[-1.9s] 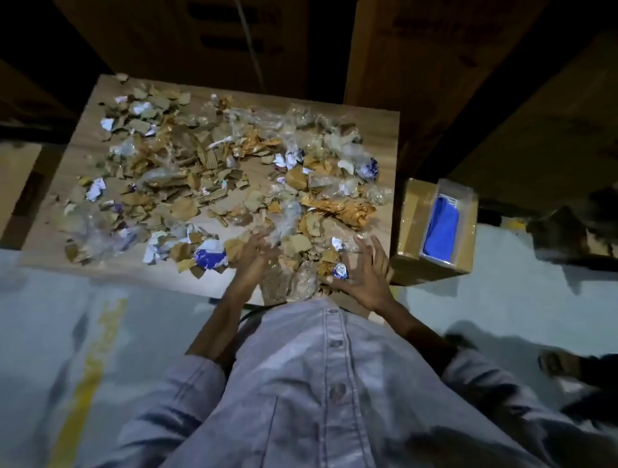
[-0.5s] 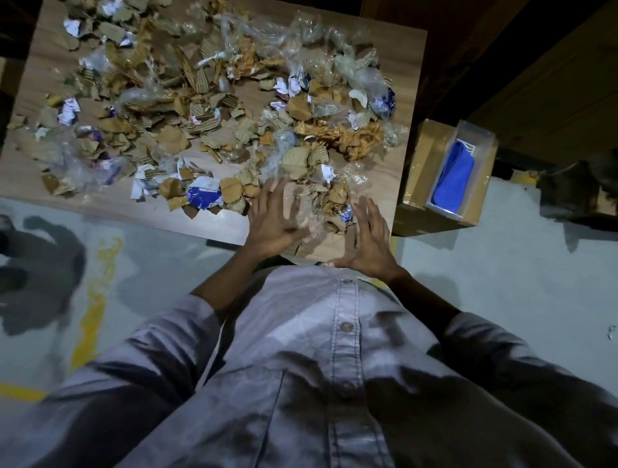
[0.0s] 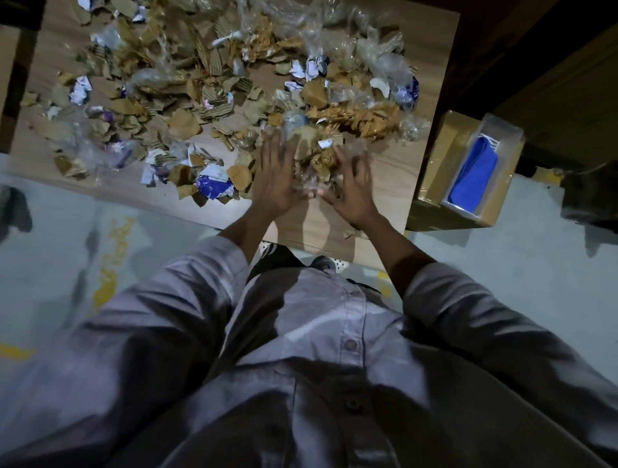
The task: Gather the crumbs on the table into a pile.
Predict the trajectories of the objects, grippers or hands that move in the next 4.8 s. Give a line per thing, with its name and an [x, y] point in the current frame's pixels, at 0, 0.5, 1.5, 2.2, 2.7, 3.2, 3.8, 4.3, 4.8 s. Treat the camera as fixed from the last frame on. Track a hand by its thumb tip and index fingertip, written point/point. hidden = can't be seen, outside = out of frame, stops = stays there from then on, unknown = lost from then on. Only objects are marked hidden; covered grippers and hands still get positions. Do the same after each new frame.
cardboard, paper and plastic scraps: [232, 97] [227, 95] [228, 87] [221, 75] [222, 77] [217, 77] [195, 67] [188, 69] [171, 57]
left hand: [317, 200]/[291, 138] [331, 252]/[346, 220] [344, 156]/[322, 115] [332, 144]/[317, 99] [329, 137]/[315, 103] [301, 124]/[285, 98] [264, 131]/[252, 96] [262, 182]/[241, 138] [192, 137]/[179, 112]
right hand: [316, 185]/[338, 149] [346, 248]/[375, 204] [383, 128]/[418, 113] [362, 104]/[372, 91] [343, 88]/[364, 72] [375, 112]/[382, 101] [277, 114]/[298, 90] [253, 161]/[296, 143] [222, 154]/[245, 133]

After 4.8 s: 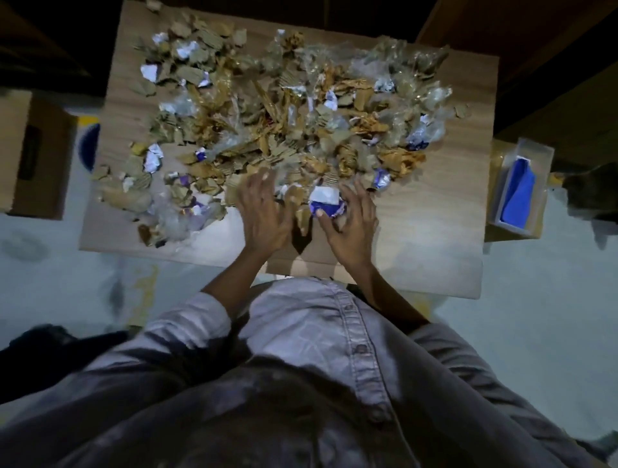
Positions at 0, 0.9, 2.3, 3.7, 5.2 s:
cardboard, paper and plastic scraps: [270, 125] [279, 123] [280, 122] [291, 133] [257, 107]
left hand: [287, 196]/[270, 172] [280, 185]/[241, 162] [282, 155]/[276, 152] [212, 216]/[185, 201] [133, 167]/[111, 154]
right hand: [321, 209]/[339, 187] [348, 193]/[371, 178] [380, 162]/[358, 162] [228, 240]/[233, 198] [161, 169]/[152, 148]

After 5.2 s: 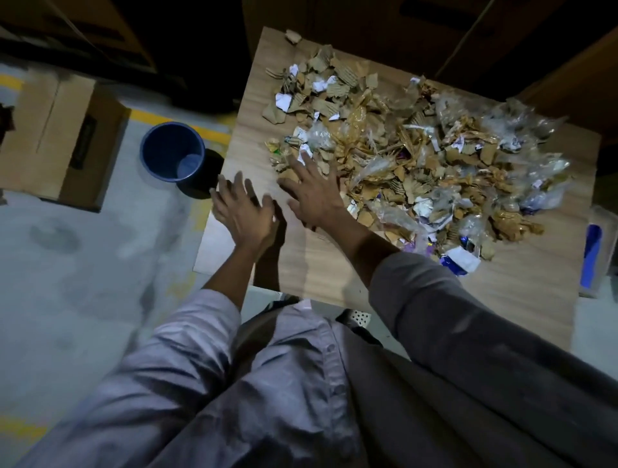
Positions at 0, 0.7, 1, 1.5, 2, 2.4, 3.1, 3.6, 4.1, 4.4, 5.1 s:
cardboard, paper and plastic scraps: [406, 159] [408, 157] [408, 151] [422, 155] [416, 143] [423, 149] [435, 154] [430, 154] [439, 160] [439, 154] [434, 162]
left hand: [265, 197]/[241, 179] [292, 168]/[272, 140] [300, 169]/[283, 136] [338, 179]/[343, 159] [299, 103]/[282, 80] [308, 122]/[303, 95] [313, 93]/[308, 83] [319, 88]/[310, 67] [373, 138]/[374, 122] [368, 147]/[363, 125] [321, 88]/[310, 72]
right hand: [291, 201]/[283, 179] [296, 176]/[283, 149] [295, 171]/[286, 146] [340, 183]/[339, 166] [296, 117]/[289, 90] [307, 128]/[299, 109] [321, 111]/[328, 109] [324, 108]/[325, 99] [360, 112]/[362, 101] [328, 82]/[331, 68] [328, 106]/[338, 91]

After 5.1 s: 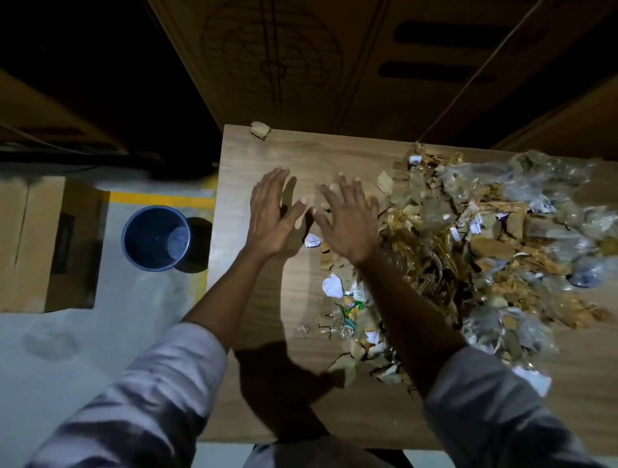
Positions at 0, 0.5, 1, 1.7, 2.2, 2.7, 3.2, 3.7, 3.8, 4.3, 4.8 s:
cardboard, paper and plastic scraps: [459, 265] [459, 265] [465, 272] [477, 291] [488, 303] [493, 303] [487, 296] [500, 291] [491, 285] [478, 274] [490, 299]
left hand: [303, 197]/[287, 172] [301, 173]/[273, 136] [356, 227]/[349, 208] [388, 260]/[380, 227] [324, 323]/[313, 289] [388, 338]/[366, 296] [384, 339]/[367, 300] [427, 230]/[409, 197] [438, 209]/[419, 183] [458, 186]/[431, 163] [478, 235]/[450, 211]
right hand: [315, 208]/[323, 183] [309, 219]/[316, 199] [381, 259]/[366, 231] [397, 301]/[383, 293] [413, 315]/[393, 304] [421, 339]/[402, 327] [366, 357]/[361, 319] [434, 240]/[441, 214] [437, 213]/[445, 183] [420, 196]/[426, 165] [446, 246]/[438, 217]

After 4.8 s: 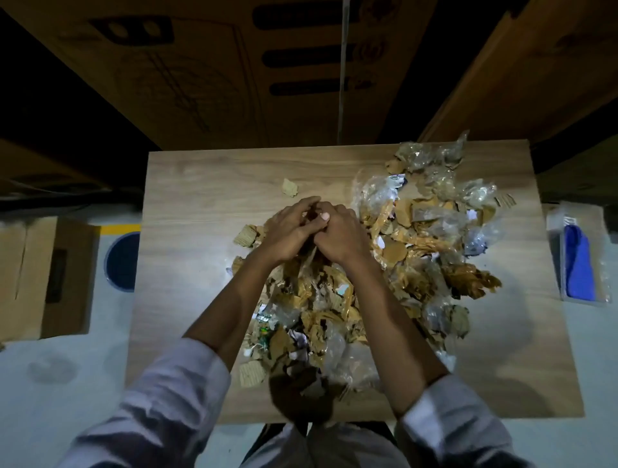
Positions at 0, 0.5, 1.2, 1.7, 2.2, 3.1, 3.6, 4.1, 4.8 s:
cardboard, paper and plastic scraps: [362, 270] [353, 285] [365, 272] [359, 285] [345, 301] [350, 293] [351, 285] [350, 294] [339, 316]
left hand: [329, 214]/[322, 198] [331, 237]/[327, 220] [406, 192]/[390, 182] [387, 201]/[386, 202] [336, 307]/[332, 269] [310, 189]/[305, 181] [317, 215]/[321, 200] [330, 225]/[328, 211] [330, 323]/[327, 282]
right hand: [318, 228]/[317, 206] [332, 243]/[335, 222] [383, 209]/[390, 180] [373, 224]/[377, 207] [330, 300]/[339, 268] [345, 202]/[356, 181] [342, 217]/[336, 201] [339, 226]/[340, 213] [331, 319]/[328, 279]

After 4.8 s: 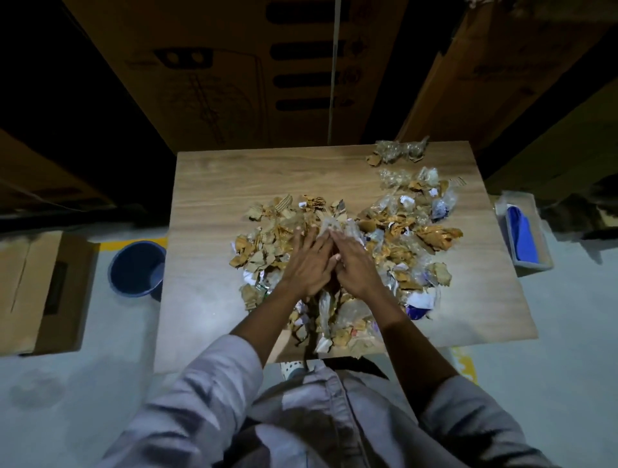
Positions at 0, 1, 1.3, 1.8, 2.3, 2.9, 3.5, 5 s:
cardboard, paper and plastic scraps: [343, 256] [378, 240] [384, 236] [381, 236] [369, 237] [344, 263] [347, 260] [375, 238]
left hand: [338, 255]/[332, 233] [415, 170]/[395, 144] [431, 165]/[407, 134] [423, 164]/[415, 160] [409, 177]/[409, 176] [356, 233]/[356, 228] [408, 209]/[404, 201] [436, 199]/[425, 195]
right hand: [337, 258]/[332, 231] [435, 183]/[455, 168] [425, 174]/[444, 158] [419, 172]/[422, 161] [408, 183]/[409, 170] [371, 241]/[378, 225] [416, 224]/[422, 214] [455, 229]/[440, 224]

